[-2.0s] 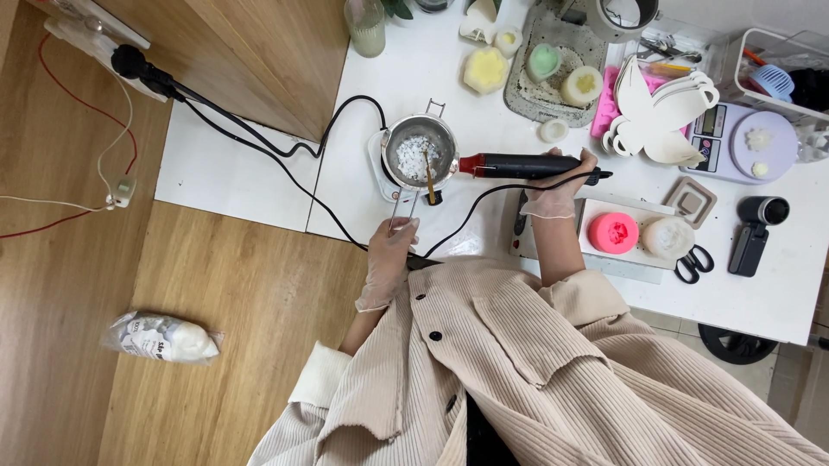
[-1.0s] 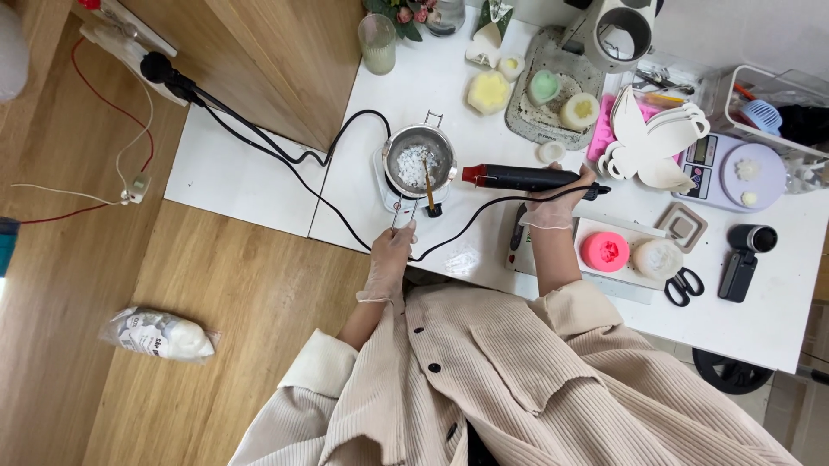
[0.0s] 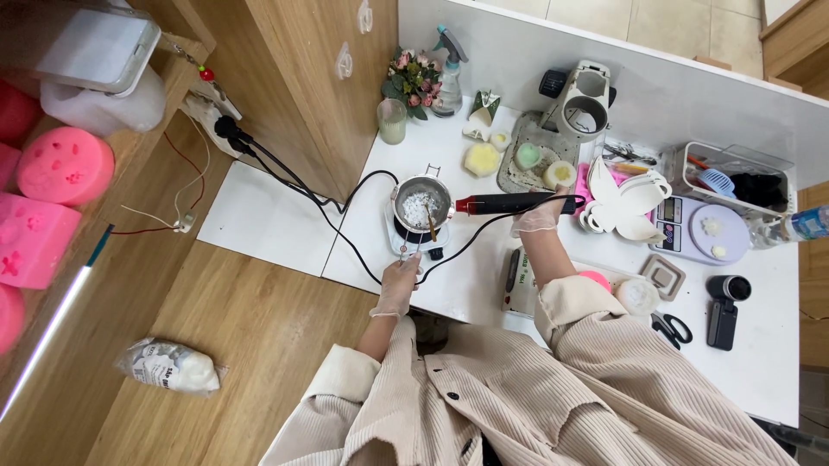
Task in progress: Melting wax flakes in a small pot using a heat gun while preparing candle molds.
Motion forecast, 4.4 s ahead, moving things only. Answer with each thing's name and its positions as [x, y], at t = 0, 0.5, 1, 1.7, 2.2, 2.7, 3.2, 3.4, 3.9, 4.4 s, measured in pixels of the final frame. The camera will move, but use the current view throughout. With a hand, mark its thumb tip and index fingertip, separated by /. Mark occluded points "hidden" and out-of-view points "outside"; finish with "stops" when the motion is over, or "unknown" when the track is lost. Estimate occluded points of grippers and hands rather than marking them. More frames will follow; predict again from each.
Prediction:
black heat gun with red nozzle: [509, 203] [511, 200] [504, 195] [513, 213] [524, 216] [515, 204] [506, 177] [485, 168] [463, 169] [463, 168]
right hand: [566, 178]/[547, 178] [565, 178]/[545, 180] [559, 173]/[538, 173] [571, 192]/[551, 190] [576, 202]/[552, 202] [562, 180]/[545, 185] [532, 153]/[531, 152] [487, 140]/[494, 140] [458, 146]/[465, 145] [456, 147]/[462, 145]

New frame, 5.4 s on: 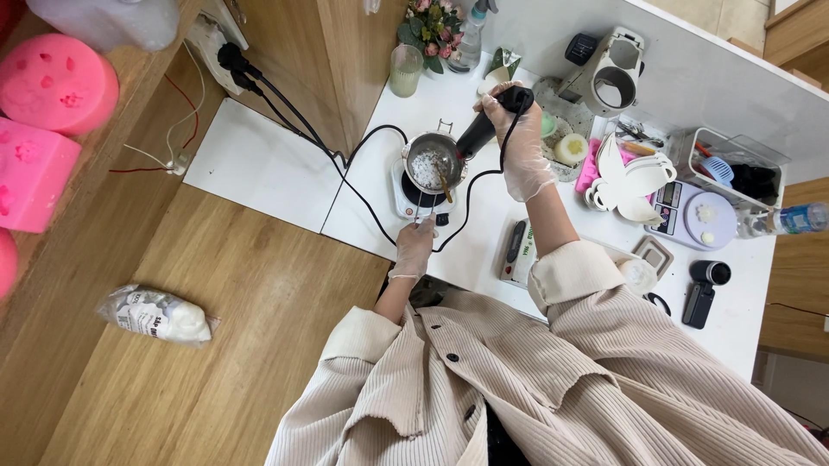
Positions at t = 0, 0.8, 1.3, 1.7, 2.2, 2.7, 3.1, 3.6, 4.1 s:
black heat gun with red nozzle: [491, 120] [489, 114] [481, 111] [487, 107] [496, 114] [508, 114] stops
right hand: [484, 97]/[492, 96] [488, 87]/[495, 86] [479, 83]/[486, 82] [485, 81]/[492, 80] [492, 87]/[500, 87] [514, 83]/[520, 84] stops

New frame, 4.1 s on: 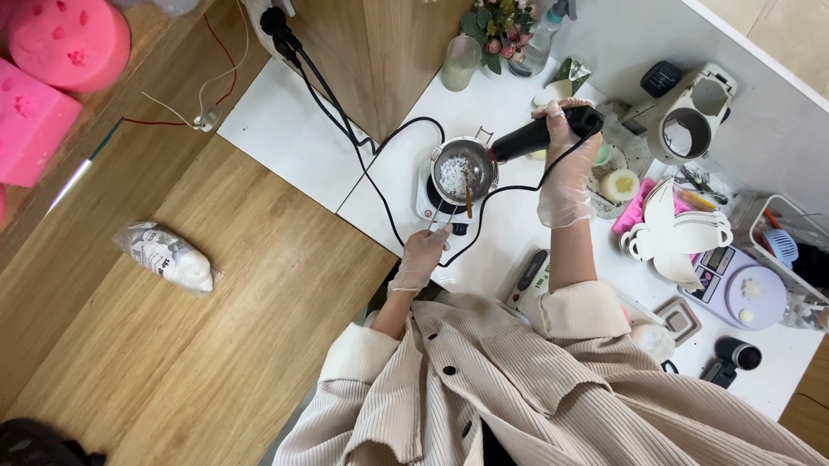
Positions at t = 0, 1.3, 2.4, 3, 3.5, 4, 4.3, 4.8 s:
black heat gun with red nozzle: [540, 135] [526, 130] [533, 136] [547, 151] [526, 168] [530, 173] [531, 178] [533, 182]
small steel pot with wire handle: [464, 171] [460, 171] [463, 173] [465, 175] [472, 177] [480, 178] [484, 174] [490, 177]
left hand: [450, 225]/[443, 251] [448, 227]/[445, 251] [451, 227]/[446, 252] [451, 231]/[443, 254] [454, 229]/[445, 253] [449, 225]/[437, 247] [441, 212]/[425, 225] [443, 204]/[426, 213]
right hand: [551, 104]/[560, 106] [524, 96]/[529, 102] [538, 100]/[542, 103] [596, 127]/[587, 128] [587, 158]/[562, 154] [587, 161]/[570, 164] [588, 163]/[569, 168] [590, 172]/[571, 177]

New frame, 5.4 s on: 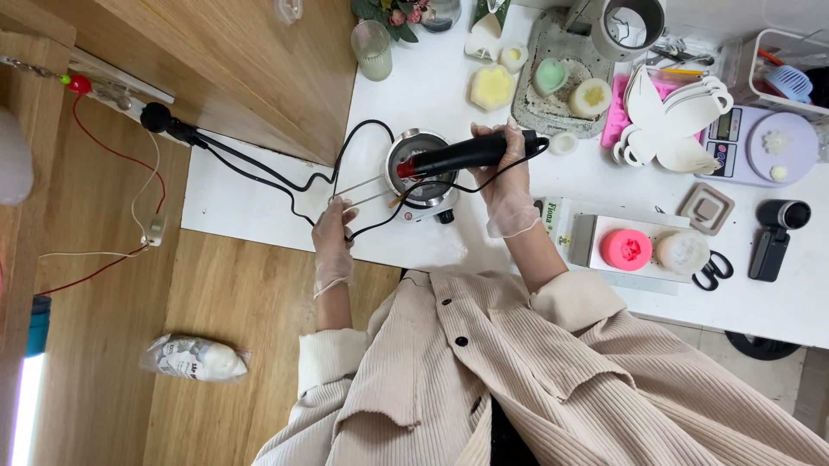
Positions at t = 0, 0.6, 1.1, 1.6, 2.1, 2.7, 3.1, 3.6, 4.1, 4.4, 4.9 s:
left hand: [336, 199]/[352, 204] [345, 199]/[353, 201] [336, 198]/[351, 203] [328, 197]/[341, 203] [330, 180]/[346, 185] [338, 180]/[353, 197] [329, 177]/[344, 183] [325, 178]/[343, 179] [328, 165]/[345, 170] stops
right hand: [514, 120]/[500, 130] [510, 117]/[493, 132] [509, 120]/[494, 132] [511, 120]/[498, 132] [520, 124]/[500, 130] [513, 120]/[494, 131] [508, 98]/[488, 116] [502, 104]/[488, 124] [505, 107]/[492, 123] [506, 103]/[489, 121] [502, 96]/[485, 117]

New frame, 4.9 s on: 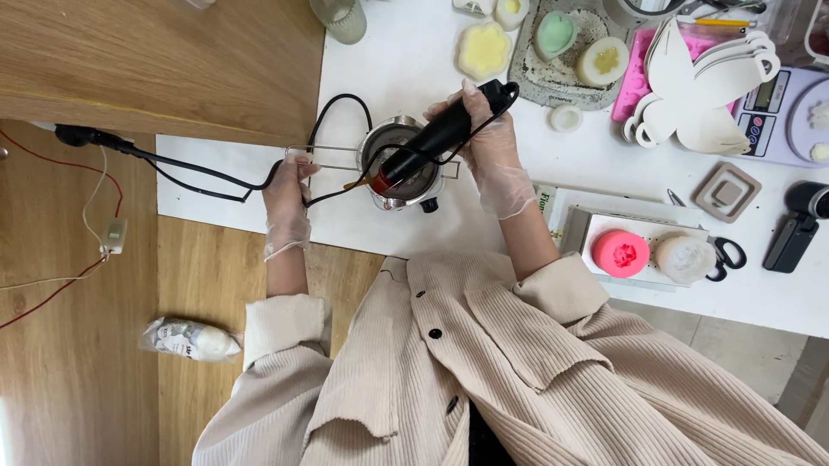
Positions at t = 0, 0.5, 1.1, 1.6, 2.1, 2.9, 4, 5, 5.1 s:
black heat gun with red nozzle: [440, 136] [444, 140] [445, 136] [435, 132] [426, 130] [421, 130] [432, 115] [472, 158] [467, 160]
left hand: [291, 154]/[307, 159] [291, 152]/[309, 159] [292, 153]/[310, 159] [294, 155]/[312, 160] [294, 155]/[313, 161] [296, 154]/[316, 163] [299, 172]/[317, 172] [342, 236]/[356, 222] [342, 238]/[356, 224]
right hand: [469, 83]/[452, 105] [470, 84]/[452, 112] [467, 79]/[450, 107] [437, 78]/[429, 106] [421, 82]/[421, 101] [418, 78]/[418, 95] [448, 68]/[440, 81] [497, 149]/[506, 136] [489, 151]/[500, 138]

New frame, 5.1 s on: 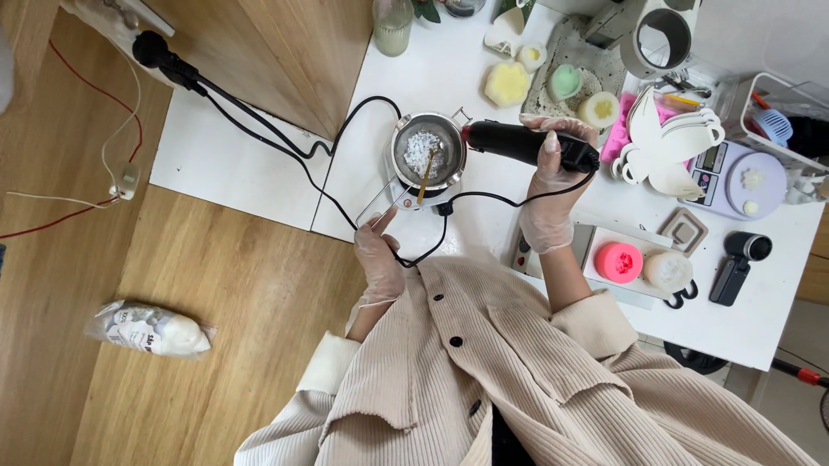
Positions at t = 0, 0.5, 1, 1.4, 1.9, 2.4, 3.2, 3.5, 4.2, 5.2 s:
black heat gun with red nozzle: [523, 144] [487, 132] [466, 118] [460, 118] [472, 125] [469, 116] [480, 120] [487, 128] [490, 117] [484, 111]
left hand: [367, 225]/[380, 215] [373, 226]/[384, 215] [374, 223]/[387, 211] [387, 220]/[402, 216] [409, 210]/[415, 217] [420, 216]/[427, 224] [422, 219]/[427, 229] stops
right hand: [549, 134]/[554, 127] [501, 122]/[510, 113] [475, 106]/[487, 96] [469, 102]/[479, 97] [493, 112]/[499, 110] [492, 104]/[499, 103] [493, 111]/[505, 110] [499, 121]/[511, 122] [504, 111]/[516, 109] [502, 102]/[512, 101]

